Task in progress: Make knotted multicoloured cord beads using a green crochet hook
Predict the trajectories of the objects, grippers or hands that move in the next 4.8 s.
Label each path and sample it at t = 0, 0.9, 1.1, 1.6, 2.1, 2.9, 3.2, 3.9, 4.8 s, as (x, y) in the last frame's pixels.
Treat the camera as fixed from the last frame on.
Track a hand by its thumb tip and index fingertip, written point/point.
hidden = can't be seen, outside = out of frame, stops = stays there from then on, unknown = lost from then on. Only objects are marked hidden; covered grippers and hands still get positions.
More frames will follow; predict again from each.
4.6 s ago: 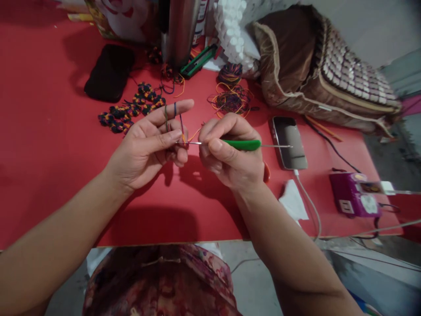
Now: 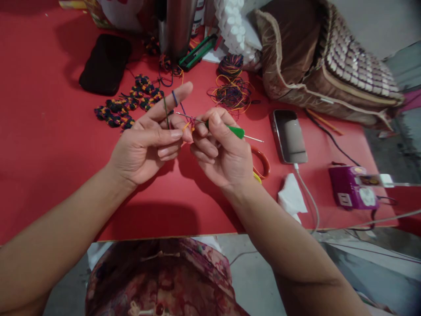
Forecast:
green crochet hook: (225, 129) (226, 145) (230, 143) (212, 156) (212, 168) (214, 165) (221, 163) (233, 154) (227, 141)
multicoloured cord with knotted bead: (189, 124) (180, 126) (183, 124) (183, 127) (182, 130) (173, 123) (168, 120) (163, 130) (182, 133)
left hand: (186, 131)/(195, 91) (182, 119)/(186, 85) (186, 120)/(187, 85) (196, 126)/(191, 83) (189, 124)/(183, 72) (174, 111)/(172, 50) (166, 109)/(174, 54) (158, 118)/(184, 94) (188, 131)/(198, 106)
right hand: (207, 107)/(208, 122) (192, 118)/(192, 123) (196, 116)/(200, 123) (174, 140)/(182, 125) (168, 149)/(172, 137) (178, 145)/(185, 137) (191, 149)/(188, 136) (197, 147)/(194, 136) (202, 123)/(197, 130)

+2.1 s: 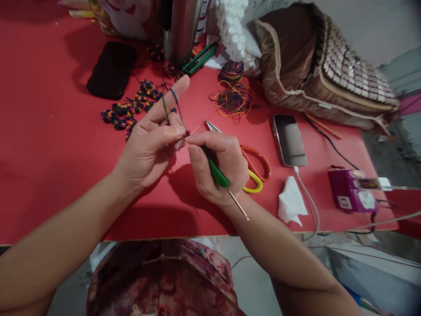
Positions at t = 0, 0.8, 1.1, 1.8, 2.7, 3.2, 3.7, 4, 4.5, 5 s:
green crochet hook: (215, 170) (218, 167) (225, 165) (237, 157) (231, 144) (218, 154) (220, 150) (220, 151) (220, 154) (223, 155)
multicoloured cord with knotted bead: (187, 133) (178, 127) (174, 125) (168, 133) (187, 137) (187, 140) (185, 129) (186, 129) (187, 125) (189, 130)
left hand: (194, 129)/(189, 80) (181, 116)/(178, 59) (172, 114)/(180, 63) (164, 122)/(187, 99) (192, 135)/(202, 111) (189, 137)/(197, 99) (183, 117)/(185, 101) (182, 120)/(182, 102) (186, 116)/(187, 95) (182, 123)/(191, 103)
right hand: (173, 151)/(177, 141) (183, 148)/(190, 140) (197, 152)/(193, 139) (202, 150)/(200, 140) (207, 128)/(202, 134) (183, 146)/(181, 140) (189, 138)/(190, 138) (188, 137)/(191, 139) (191, 142)/(189, 136) (192, 143)/(191, 132)

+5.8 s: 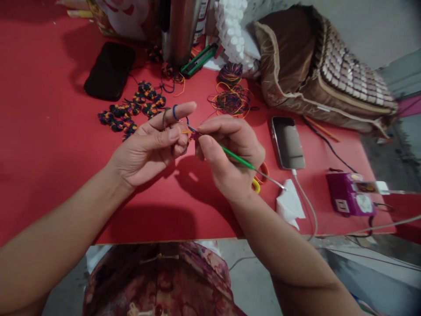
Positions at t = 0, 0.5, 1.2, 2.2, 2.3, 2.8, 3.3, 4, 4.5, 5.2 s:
green crochet hook: (234, 156) (232, 139) (239, 150) (207, 163) (207, 163) (223, 153) (238, 139) (229, 137) (224, 138) (219, 154)
left hand: (189, 122)/(187, 107) (183, 131)/(191, 110) (187, 123)/(185, 99) (193, 125)/(192, 91) (196, 130)/(193, 91) (188, 120)/(185, 92) (177, 122)/(187, 105) (185, 130)/(189, 105) (192, 128)/(193, 99) (172, 125)/(183, 94)
right hand: (200, 139)/(199, 135) (211, 125)/(209, 135) (197, 139)/(198, 140) (188, 147)/(175, 134) (188, 146)/(175, 132) (191, 139)/(186, 134) (202, 127)/(198, 131) (210, 120)/(201, 132) (206, 120)/(197, 126) (192, 139)/(194, 127)

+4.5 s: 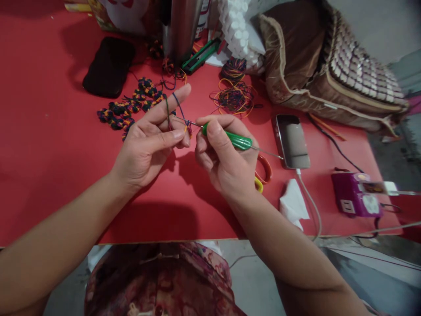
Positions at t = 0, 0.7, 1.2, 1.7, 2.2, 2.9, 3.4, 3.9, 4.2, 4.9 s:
green crochet hook: (228, 137) (222, 153) (228, 155) (232, 149) (236, 142) (230, 141) (236, 141) (247, 156) (215, 166) (219, 164)
multicoloured cord with knotted bead: (188, 127) (183, 128) (169, 125) (163, 137) (172, 138) (186, 138) (185, 140) (187, 136) (188, 131) (188, 132)
left hand: (194, 126)/(195, 96) (173, 123)/(185, 91) (158, 116)/(184, 91) (151, 119)/(190, 105) (168, 130)/(190, 113) (178, 131)/(186, 108) (180, 133)/(194, 107) (192, 125)/(191, 105) (188, 127)/(191, 97) (193, 124)/(192, 100)
right hand: (209, 117)/(200, 124) (194, 137)/(196, 125) (193, 134)/(192, 131) unknown

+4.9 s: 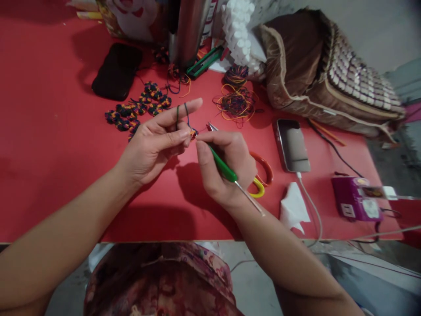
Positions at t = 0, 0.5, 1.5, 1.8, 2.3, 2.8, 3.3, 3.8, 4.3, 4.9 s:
green crochet hook: (223, 165) (253, 148) (239, 141) (239, 145) (234, 150) (223, 162) (229, 160) hidden hidden (234, 146)
multicoloured cord with knotted bead: (193, 133) (191, 140) (193, 132) (191, 131) (195, 129) (193, 133) (179, 129) (170, 134) (171, 137) (192, 141)
left hand: (198, 126)/(198, 103) (191, 135)/(200, 120) (196, 126)/(198, 103) (191, 125)/(192, 102) (198, 128)/(197, 101) (187, 131)/(197, 106) (174, 126)/(189, 105) (163, 122)/(185, 100) (164, 120)/(181, 99) (192, 137)/(198, 118)
right hand: (192, 149)/(187, 141) (214, 132)/(214, 142) (220, 113)/(213, 132) (217, 118)/(213, 132) (211, 127)/(207, 131) (196, 147)/(198, 136) (205, 143)/(197, 139) unknown

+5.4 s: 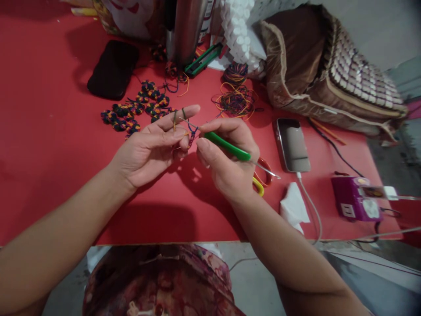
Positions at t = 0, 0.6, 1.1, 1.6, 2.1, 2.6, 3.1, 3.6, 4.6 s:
green crochet hook: (229, 147) (224, 148) (226, 150) (228, 150) (226, 150) (217, 138) (200, 112) (214, 121) (220, 126)
multicoloured cord with knotted bead: (191, 138) (191, 136) (191, 136) (191, 137) (188, 136) (182, 132) (169, 124) (185, 129) (194, 135)
left hand: (191, 130)/(193, 110) (190, 137)/(198, 113) (188, 124)/(196, 120) (190, 135)/(195, 120) (187, 121)/(194, 126) (184, 116)/(182, 119) (173, 109)/(173, 109) (185, 119)/(182, 108) (194, 127)/(199, 122)
right hand: (195, 140)/(198, 135) (192, 140)/(190, 133) (193, 139)/(195, 137) (195, 142)/(195, 139) (194, 140)/(194, 137) (184, 137)/(197, 134) (165, 141)/(163, 134) (175, 139)/(174, 145) (178, 135)/(189, 152)

